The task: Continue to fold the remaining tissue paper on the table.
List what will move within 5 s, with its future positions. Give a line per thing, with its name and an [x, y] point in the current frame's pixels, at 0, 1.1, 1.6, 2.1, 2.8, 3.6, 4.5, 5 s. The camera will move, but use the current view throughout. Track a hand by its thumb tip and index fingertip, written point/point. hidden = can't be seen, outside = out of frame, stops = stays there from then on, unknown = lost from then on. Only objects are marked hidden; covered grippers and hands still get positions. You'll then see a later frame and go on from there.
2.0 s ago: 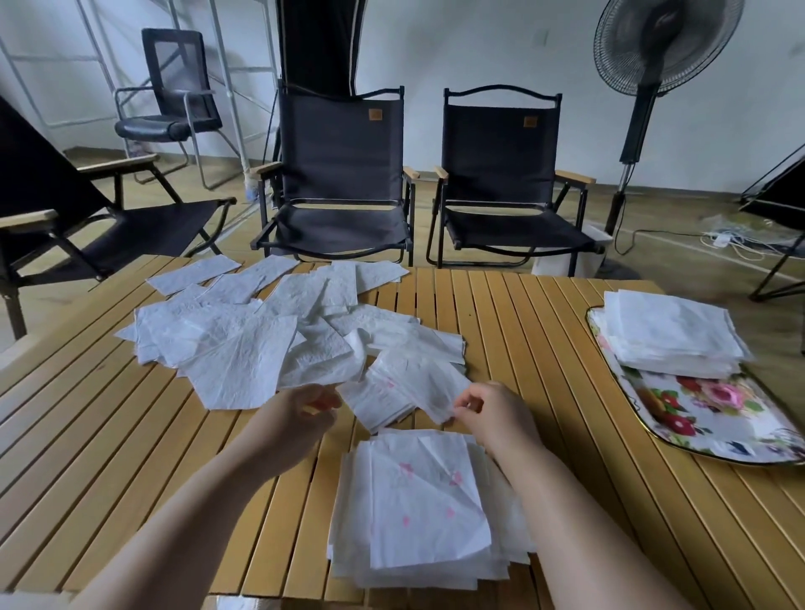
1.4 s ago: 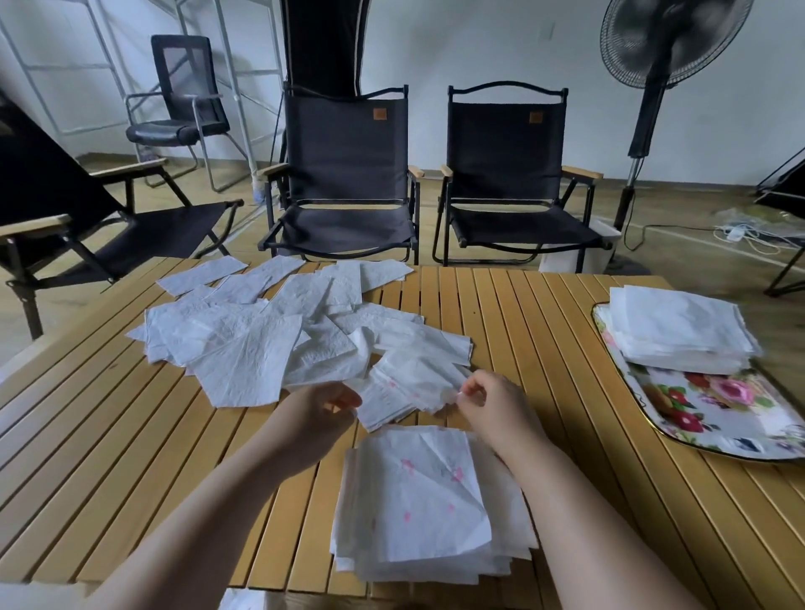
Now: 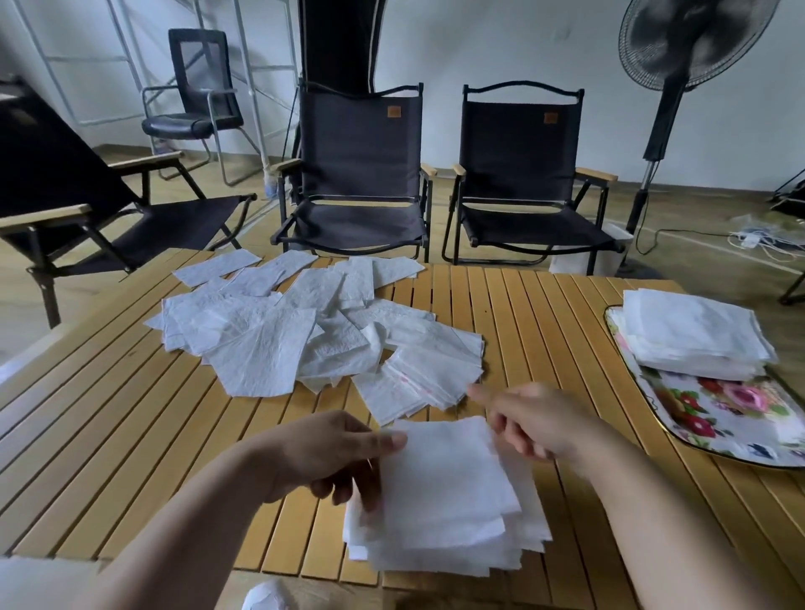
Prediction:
white tissue: [434, 370] [432, 379] [445, 384] [437, 341] [436, 463] [432, 477] [432, 477] hidden
white tissue: hidden hidden hidden [415, 401] [415, 401] [416, 400] [427, 372] [447, 441]
left hand: [405, 435]/[384, 483] [348, 384]/[356, 413] [352, 389]/[361, 418] [388, 379]/[367, 352] [413, 457]/[410, 467] [357, 413]/[359, 404] [426, 421]/[405, 347] [430, 442]/[418, 403]
right hand: [464, 393]/[491, 430] [464, 394]/[469, 402] [488, 402]/[476, 387] [479, 334]/[475, 335] [478, 453]/[486, 462] [471, 420]/[469, 419] [458, 339]/[453, 330] [503, 397]/[508, 409]

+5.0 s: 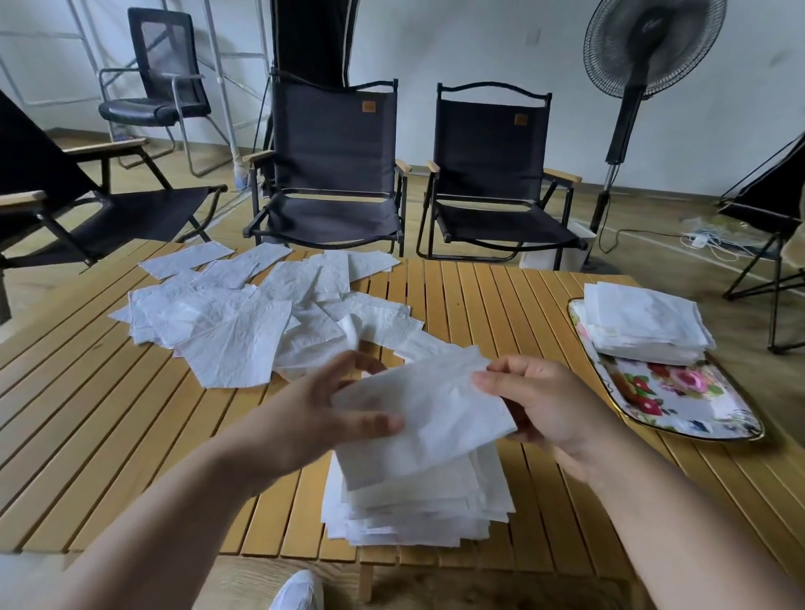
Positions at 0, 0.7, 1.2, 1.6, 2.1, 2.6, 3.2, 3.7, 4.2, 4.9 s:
white tissue: [421, 418] [416, 462] [416, 462] [416, 462] [416, 462] hidden hidden hidden hidden hidden
white tissue: hidden [397, 386] [401, 388] [424, 357] [436, 404] [402, 465] [402, 465] [402, 465] hidden hidden
white tissue: hidden hidden hidden [395, 383] [395, 383] [395, 383] [426, 367] [408, 381] [423, 433] [402, 461]
white tissue: [430, 347] [430, 347] [430, 347] [430, 347] [430, 347] [430, 347] [430, 347] [430, 347] [430, 347] [461, 365]
left hand: [405, 419]/[394, 385] [338, 403]/[354, 389] [367, 421]/[372, 413] [368, 357]/[374, 353] [404, 397]/[398, 406] [361, 383]/[352, 430] [345, 381]/[350, 406] [380, 370]/[393, 332] [399, 403]/[397, 419] [339, 370]/[345, 390]
right hand: [473, 378]/[478, 390] [466, 409]/[450, 395] [436, 409]/[432, 408] [462, 345]/[460, 346] [454, 366]/[451, 369] [455, 391]/[459, 390] [446, 375]/[456, 381] [435, 357]/[461, 366] [443, 409]/[459, 416] [495, 384]/[494, 383]

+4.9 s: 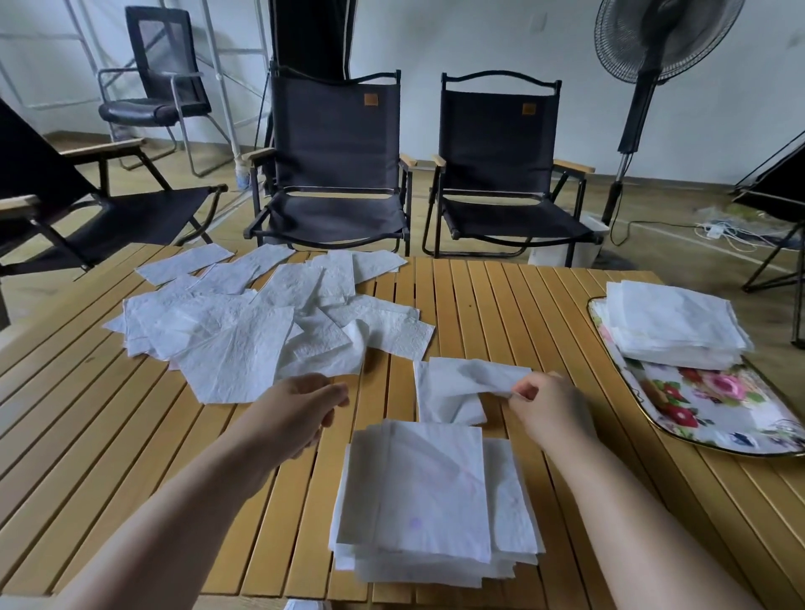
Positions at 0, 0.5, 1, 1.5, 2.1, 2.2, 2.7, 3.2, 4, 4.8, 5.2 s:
white tissue: [478, 377] [451, 373] [462, 500] [461, 449] [438, 487] [437, 492] [437, 492] [437, 492] [437, 492] hidden hidden
white tissue: [449, 406] [449, 406] [449, 406] [449, 406] [449, 406] [449, 406] [440, 397] [444, 361] [407, 406] [434, 467] [434, 467]
loose heap of white tissues: [275, 323] [275, 323] [275, 323] [275, 323] [275, 323] [275, 323] [275, 323] [275, 323] [275, 323] [275, 323] [253, 317]
left hand: [345, 386]/[352, 408] [396, 421]/[381, 326] [384, 424]/[382, 456] [386, 437]/[374, 452] [371, 441]/[363, 467] [368, 425]/[356, 459] [357, 408]/[356, 437] [376, 377]/[381, 349] [372, 367]/[384, 382] [351, 395]/[357, 411] [289, 385]/[294, 408]
right hand: [513, 394]/[513, 392] [476, 338]/[480, 334] [468, 433]/[496, 452] [484, 378]/[480, 388] [475, 446]/[506, 469] [479, 400]/[502, 434] [465, 405]/[452, 386] [458, 363]/[451, 354] [423, 398]/[428, 371] [476, 385]/[484, 394] [286, 325]/[314, 276]

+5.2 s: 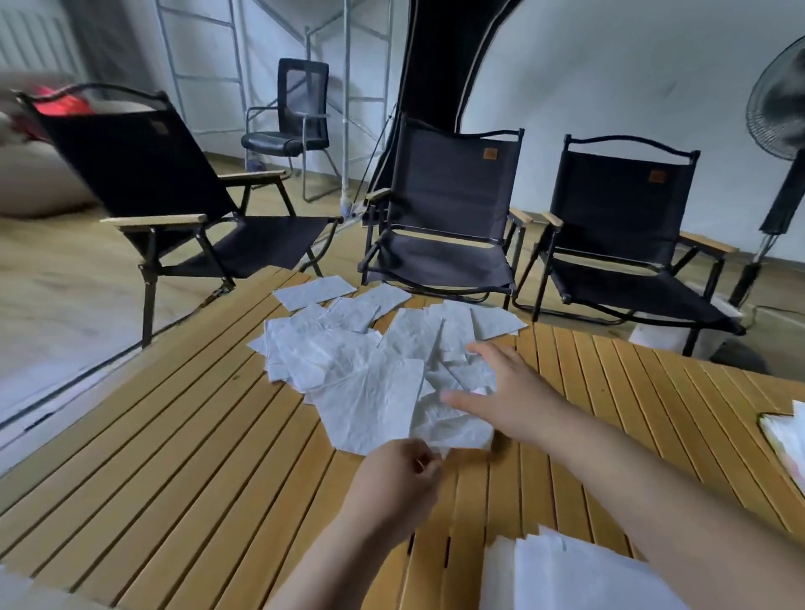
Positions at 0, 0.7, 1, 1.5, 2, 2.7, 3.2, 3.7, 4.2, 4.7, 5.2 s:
loose heap of white tissues: [396, 371] [423, 397] [456, 423] [469, 430] stops
white tissue: hidden hidden hidden [465, 379] [546, 414] outside outside outside hidden hidden hidden
white tissue: hidden [416, 427] [454, 486] [471, 498] [471, 498] [471, 498] [439, 472] [580, 505] [586, 596] [573, 598] [573, 598]
white tissue: [352, 311] [352, 311] [352, 311] [352, 311] [352, 311] [352, 311] [352, 311] [352, 311] [352, 311] [352, 311] [389, 325]
left hand: [433, 456]/[437, 483] [421, 442]/[428, 463] [433, 449]/[443, 463] [438, 452]/[449, 467] [484, 414]/[474, 410] [538, 537]/[525, 552] [412, 507]/[390, 485] [534, 481]/[565, 488] [546, 546]/[548, 545] [504, 489]/[500, 477] [378, 339]/[386, 321]
right hand: [440, 392]/[463, 341] [424, 435]/[435, 381] [461, 456]/[478, 405] [482, 403]/[478, 416] [589, 402]/[582, 394] outside [710, 585]/outside [684, 581]/[723, 467] outside [726, 555]/outside [647, 480]/[647, 496]

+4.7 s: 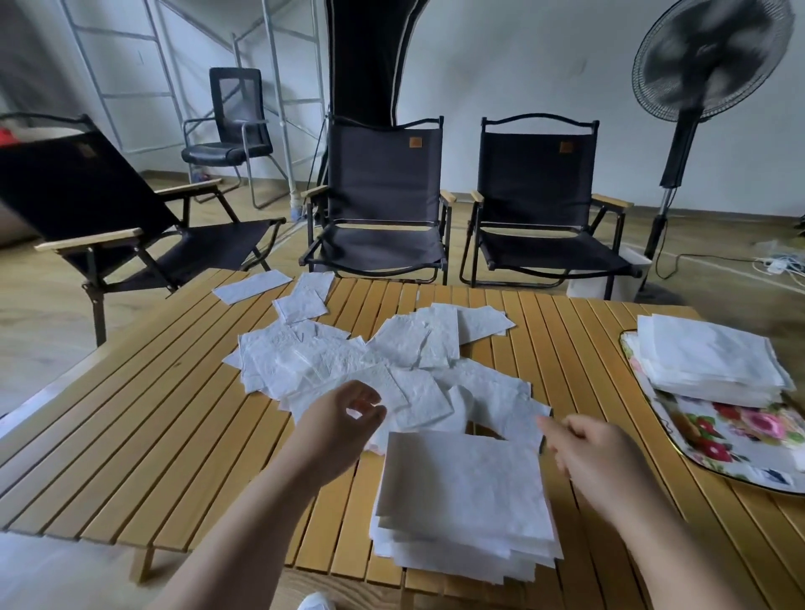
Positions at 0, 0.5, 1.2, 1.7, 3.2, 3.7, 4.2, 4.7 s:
white tissue: [299, 307] [313, 305] [306, 295] [453, 334] [446, 478] [446, 478] [446, 478] hidden
white tissue: [313, 284] [313, 284] [313, 284] [313, 284] [316, 284] [358, 298] [444, 384] [461, 483]
left hand: [383, 401]/[384, 394] [303, 315]/[312, 299] [288, 284]/[290, 293] [424, 308]/[434, 300] [321, 305]/[320, 289] [358, 284]/[360, 277] [420, 367]/[419, 370] [364, 388]/[362, 394]
right hand: [536, 415]/[558, 460] [497, 380]/[495, 391] [495, 376]/[492, 388] [531, 352]/[504, 354] [496, 370]/[499, 365] [487, 368]/[493, 355] [499, 397]/[493, 391] [517, 401]/[526, 440]

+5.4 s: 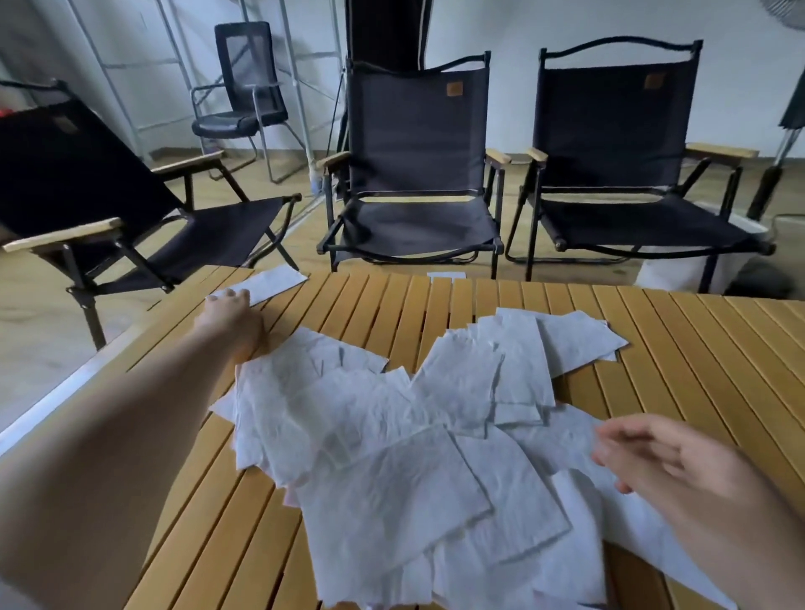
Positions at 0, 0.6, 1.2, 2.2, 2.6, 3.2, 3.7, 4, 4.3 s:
white tissue: [262, 285] [274, 302] outside outside outside outside hidden hidden hidden
white tissue: [616, 503] [616, 503] hidden [650, 497] outside outside outside outside outside
left hand: [251, 312]/[243, 300] [223, 293]/[232, 279] outside [538, 538]/[538, 515] outside/[660, 536] unknown
right hand: [591, 450]/[588, 442] [615, 471]/[616, 458] outside [768, 550]/[770, 549] outside unknown

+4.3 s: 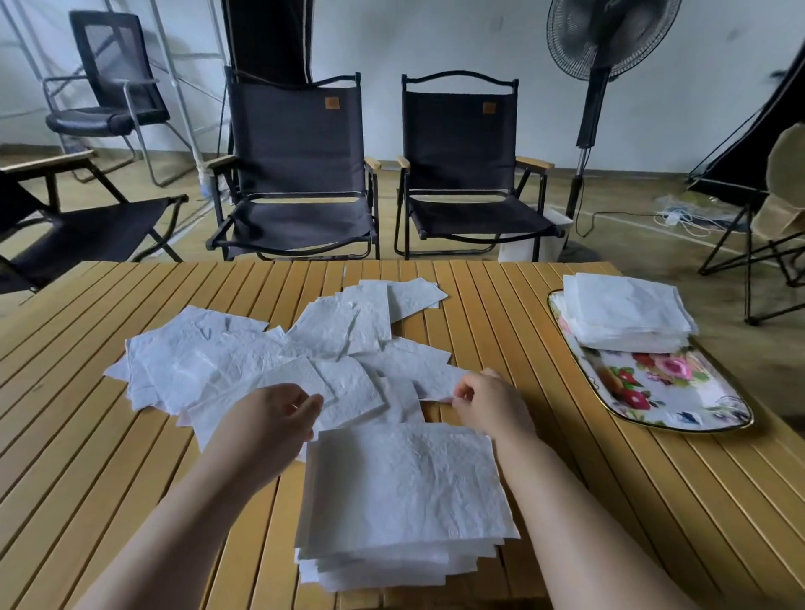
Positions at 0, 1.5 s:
white tissue: [425, 375] [408, 485]
white tissue: [252, 392] [279, 398]
left hand: [315, 394]/[317, 424] [260, 451]/[255, 397]
right hand: [457, 393]/[456, 396] [463, 391]/[473, 417]

